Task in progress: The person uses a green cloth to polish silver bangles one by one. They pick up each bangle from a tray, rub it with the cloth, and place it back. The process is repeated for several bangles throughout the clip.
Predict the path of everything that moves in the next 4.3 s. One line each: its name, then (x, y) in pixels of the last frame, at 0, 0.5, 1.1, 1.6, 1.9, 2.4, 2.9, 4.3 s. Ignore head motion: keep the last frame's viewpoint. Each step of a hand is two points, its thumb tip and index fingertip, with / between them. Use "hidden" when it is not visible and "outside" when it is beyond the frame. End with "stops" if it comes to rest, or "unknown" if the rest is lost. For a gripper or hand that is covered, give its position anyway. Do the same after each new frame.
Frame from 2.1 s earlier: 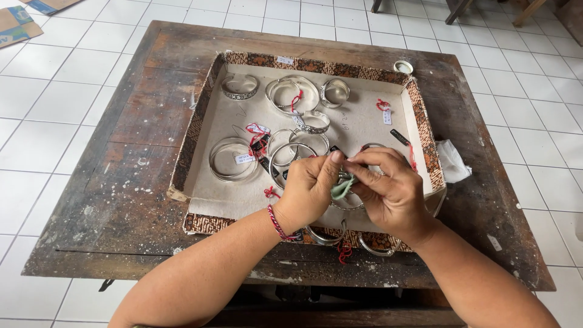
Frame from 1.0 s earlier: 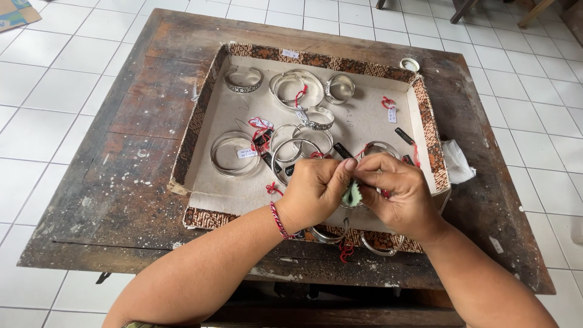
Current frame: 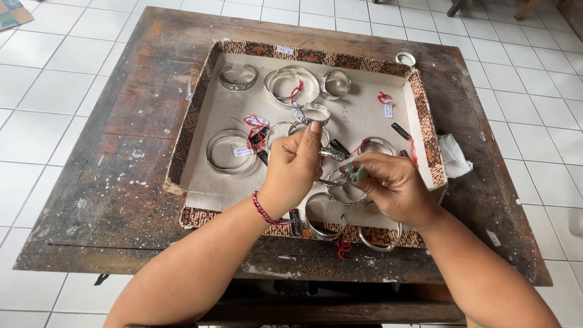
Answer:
green polishing cloth: (359, 174) (384, 156) (372, 166) (383, 166) (365, 177) (365, 180) (361, 202) hidden
engraved silver bangle: (332, 165) (338, 156) (356, 170) (358, 172) (356, 178) (359, 183) (359, 184) (348, 152)
left hand: (317, 122)/(317, 166) (315, 127)/(342, 136) (348, 167)/(358, 187) (350, 169)/(356, 164) (343, 181)/(351, 178) (354, 184)/(359, 176) (349, 186)/(351, 180) (346, 163)/(352, 161)
right hand: (350, 176)/(341, 180) (368, 164)/(356, 164) (378, 186)/(361, 135) (387, 165)/(372, 168) (355, 178)/(363, 192) (368, 183)/(374, 200) (356, 193)/(357, 208) (355, 167)/(345, 172)

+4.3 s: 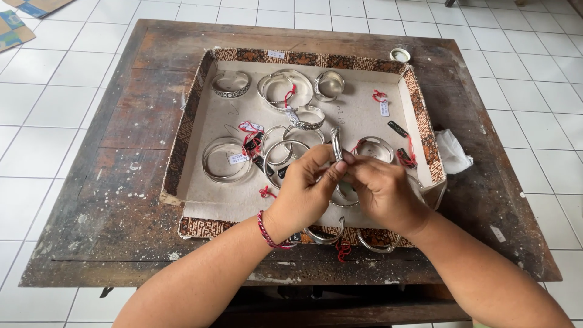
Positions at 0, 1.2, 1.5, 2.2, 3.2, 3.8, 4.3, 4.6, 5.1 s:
green polishing cloth: hidden (372, 153) (338, 163) (353, 176) (363, 171) (352, 196) (351, 193) (347, 202) (349, 194)
engraved silver bangle: (337, 153) (359, 175) (338, 178) (346, 181) (352, 173) (347, 183) (341, 190) (343, 190) (345, 187)
left hand: (336, 164)/(343, 162) (349, 183)/(349, 192) (343, 177)/(345, 189) (354, 187)/(353, 200) (350, 174)/(346, 183) (347, 185)/(339, 193) stops
right hand: (344, 168)/(334, 173) (378, 144)/(379, 153) (342, 183)/(343, 174) (365, 183)/(358, 168) (368, 168)/(361, 170) (360, 189)/(351, 195) (353, 189)/(353, 195) (347, 190)/(354, 194) (347, 186)/(355, 190)

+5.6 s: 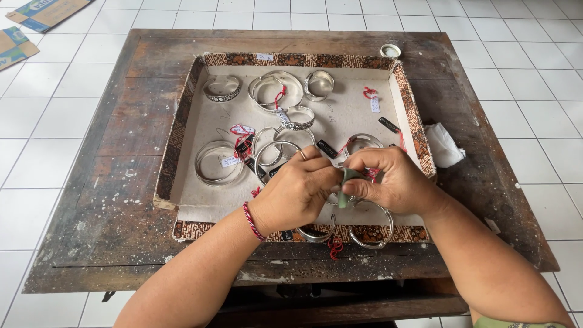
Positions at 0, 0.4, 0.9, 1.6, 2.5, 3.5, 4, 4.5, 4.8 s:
green polishing cloth: (349, 184) (343, 185) (346, 186) (352, 157) (351, 172) (338, 165) (343, 163) (340, 184) (358, 164)
engraved silver bangle: (338, 185) (335, 182) (338, 179) (339, 153) (345, 176) (338, 180) (340, 180) (336, 180) (345, 160)
left hand: (343, 182)/(333, 190) (339, 180)/(334, 186) (335, 177)/(336, 183) (320, 152)/(335, 159) (336, 167)/(342, 183) (337, 169)/(336, 179) (334, 173)/(333, 178) (334, 173)/(333, 179) (323, 162)/(335, 168)
right hand: (341, 188)/(349, 189) (336, 191)/(344, 187) (348, 186)/(345, 185) (355, 165)/(348, 158) (358, 163)/(349, 180) (343, 176)/(333, 176) (353, 178)/(345, 171) (343, 183)/(340, 187) (369, 157)/(357, 162)

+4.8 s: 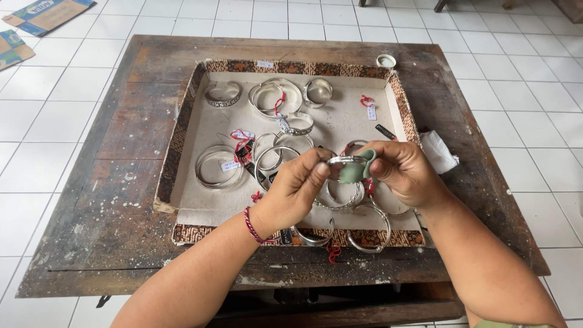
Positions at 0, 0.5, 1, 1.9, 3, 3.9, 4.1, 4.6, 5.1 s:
green polishing cloth: (357, 168) (352, 174) (367, 165) (353, 180) (348, 185) (343, 180) (343, 181) (352, 184) (347, 183)
engraved silver bangle: (344, 164) (342, 178) (349, 165) (344, 180) (340, 181) (335, 171) (334, 176) stops
left hand: (323, 165)/(335, 171) (327, 177)/(338, 180) (330, 168)/(338, 173) (340, 182)/(343, 173) (327, 176)/(330, 175) (322, 167)/(326, 165) (325, 172)/(328, 169) (324, 170)/(330, 169) (330, 175)/(332, 174)
right hand: (368, 161)/(356, 166) (346, 176)/(352, 186) (377, 162)/(365, 170) (357, 173)/(352, 184) (348, 184)/(352, 190) (354, 178)/(341, 186) (345, 175)/(337, 181) (355, 167)/(351, 188) (351, 171)/(344, 191)

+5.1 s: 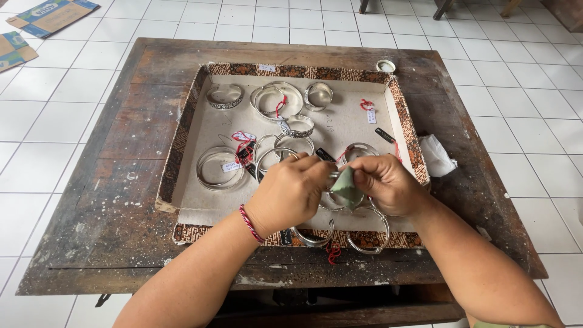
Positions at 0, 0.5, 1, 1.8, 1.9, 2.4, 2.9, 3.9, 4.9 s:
green polishing cloth: (346, 185) (360, 140) (338, 179) (342, 173) (347, 173) (341, 170) (340, 165) (347, 182) (338, 172)
engraved silver bangle: (334, 178) (335, 179) (332, 183) (332, 179) (333, 179) (331, 177) (335, 180) (336, 179) (343, 194)
left hand: (329, 177)/(331, 176) (322, 175)/(321, 176) (321, 178)/(320, 183) (323, 175)/(324, 175) (322, 176)/(322, 174) (322, 178)/(325, 174) (326, 177)/(327, 176) (318, 177)/(323, 174) (341, 196)/(337, 202)
right hand: (350, 173)/(343, 193) (367, 144)/(368, 142) (342, 182)/(336, 177) (346, 176)/(341, 195) (348, 176)/(344, 190) (338, 179)/(333, 154) (353, 171)/(352, 158) (349, 177)/(341, 190) (341, 173)/(333, 177)

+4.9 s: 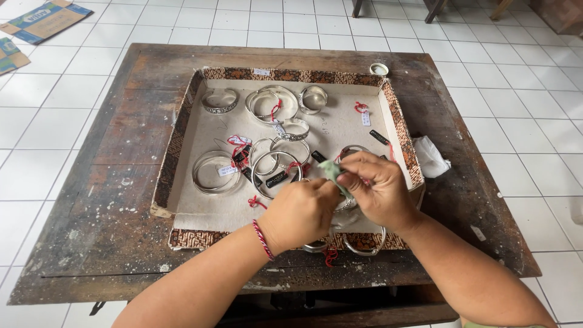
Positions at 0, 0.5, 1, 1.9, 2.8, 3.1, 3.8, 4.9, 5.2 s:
green polishing cloth: (332, 173) (334, 169) (346, 185) (330, 192) (342, 181) (335, 197) (331, 189) (328, 196) (332, 218)
engraved silver bangle: (338, 194) (330, 180) (331, 182) (326, 186) (331, 185) (327, 189) (316, 187) (317, 194) hidden
left hand: (336, 196)/(333, 202) (322, 180)/(321, 181) (320, 179)/(325, 176) (321, 168)/(306, 200) (317, 161)/(311, 199) (325, 168)/(321, 201) (296, 153)/(293, 195) (300, 154)/(294, 195) (325, 174)/(311, 207)
right hand: (336, 173)/(327, 177) (333, 176)/(331, 168) (347, 174)/(338, 189) (332, 195)/(323, 195) (349, 178)/(336, 184) (340, 189)/(329, 205) (332, 192)/(322, 193) (332, 199)/(320, 196) (330, 200)/(319, 216)

